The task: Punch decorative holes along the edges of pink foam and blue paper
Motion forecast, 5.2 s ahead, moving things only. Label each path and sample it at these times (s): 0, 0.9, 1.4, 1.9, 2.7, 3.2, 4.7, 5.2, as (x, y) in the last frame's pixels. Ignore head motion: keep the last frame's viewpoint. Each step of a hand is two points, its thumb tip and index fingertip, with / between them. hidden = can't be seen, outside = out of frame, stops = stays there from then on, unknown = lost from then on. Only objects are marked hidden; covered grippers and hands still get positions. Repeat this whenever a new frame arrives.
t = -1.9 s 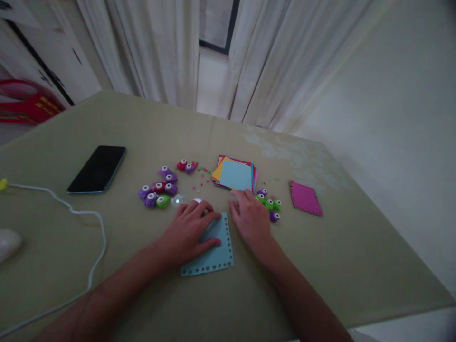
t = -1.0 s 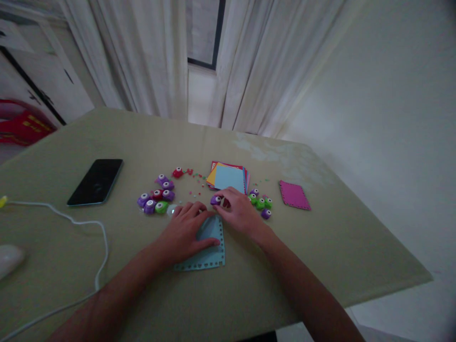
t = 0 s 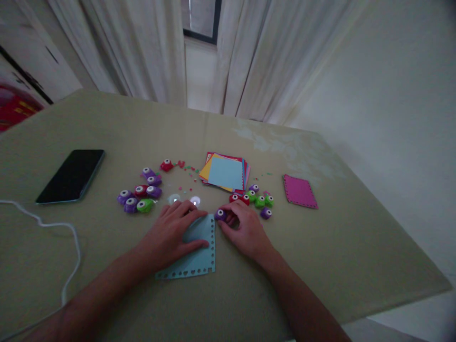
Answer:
right hand: (221, 222)/(218, 214) (222, 223)/(220, 214) (217, 224)/(216, 214) (217, 219)/(213, 210) (216, 211)/(217, 207) (211, 213)/(216, 208) (213, 214)/(221, 211) (217, 211)/(220, 206)

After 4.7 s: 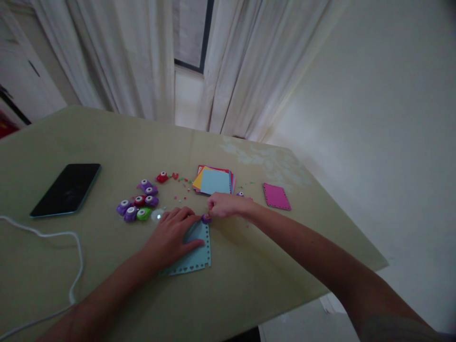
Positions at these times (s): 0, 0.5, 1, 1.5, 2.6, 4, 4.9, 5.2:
light blue punched paper: (190, 247) (190, 247) (192, 241) (194, 237) (186, 218) (187, 218) (188, 224) (187, 224)
purple craft punch: (207, 219) (210, 215) (218, 211) (225, 207) stops
purple craft punch: (152, 201) (152, 201) (152, 201) (152, 201) (214, 219) (209, 223) (209, 230) (207, 229)
left hand: (200, 239)/(202, 220) (200, 237)/(201, 220) (193, 238)/(210, 233) (196, 251)/(210, 228) (193, 231)/(197, 213) stops
right hand: (205, 219)/(212, 216) (209, 215)/(211, 212) (218, 205)/(216, 202) (151, 205)/(153, 196) (213, 225)/(214, 218) (210, 227)/(208, 222) (210, 234)/(208, 230) (210, 232)/(207, 227)

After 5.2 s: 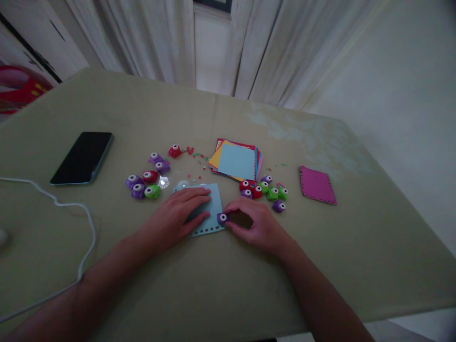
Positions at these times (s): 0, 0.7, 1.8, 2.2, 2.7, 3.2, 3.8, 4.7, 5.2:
left hand: (208, 214)/(213, 200) (210, 228)/(216, 202) unknown
right hand: (226, 223)/(223, 216) (227, 225)/(222, 216) (226, 224)/(222, 216) (226, 225)/(222, 216) (226, 226)/(221, 217) (227, 225)/(221, 217) (221, 218)/(225, 215) (223, 217)/(230, 218) (221, 219)/(235, 217)

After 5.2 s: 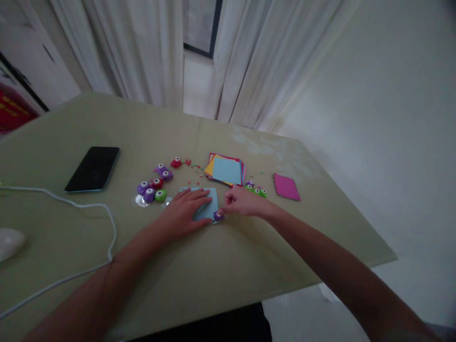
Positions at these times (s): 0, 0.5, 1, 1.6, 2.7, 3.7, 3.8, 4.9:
purple craft punch: (219, 216) (239, 208) (251, 201) stops
red craft punch: (176, 163) (176, 163) (176, 163) (221, 209) (227, 212) (223, 204) (223, 203) (220, 210)
left hand: (211, 220)/(213, 200) (210, 220)/(213, 199) (211, 220)/(212, 199) (207, 210)/(213, 199) (211, 221)/(212, 201) (211, 216)/(213, 201) stops
right hand: (218, 215)/(230, 212) (239, 208)/(239, 207) (186, 167)/(179, 159) (220, 214)/(216, 209) (227, 216)/(222, 209) (222, 210)/(224, 205) (223, 210)/(224, 204) (222, 215)/(219, 207)

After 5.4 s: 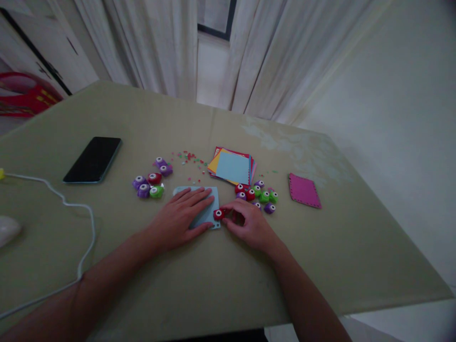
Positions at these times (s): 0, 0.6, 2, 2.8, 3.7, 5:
right hand: (223, 219)/(218, 211) (225, 220)/(219, 213) (215, 214)/(219, 210) (215, 216)/(226, 210) (214, 217)/(227, 209) (229, 194)/(229, 189)

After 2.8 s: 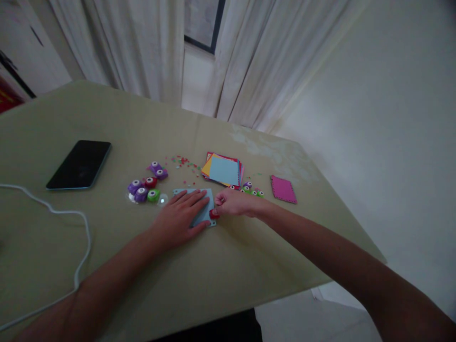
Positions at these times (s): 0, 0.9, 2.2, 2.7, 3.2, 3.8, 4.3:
red craft punch: (214, 214) (214, 214) hidden (240, 196) stops
green craft punch: (153, 196) (153, 196) (153, 196) (153, 196) (163, 187) (217, 206) (219, 205)
right hand: (211, 215)/(222, 208) (210, 216)/(223, 208) (222, 194)/(222, 190) (199, 191)/(200, 188) (161, 192)/(163, 184) (218, 211)/(214, 202) (216, 213)/(223, 208)

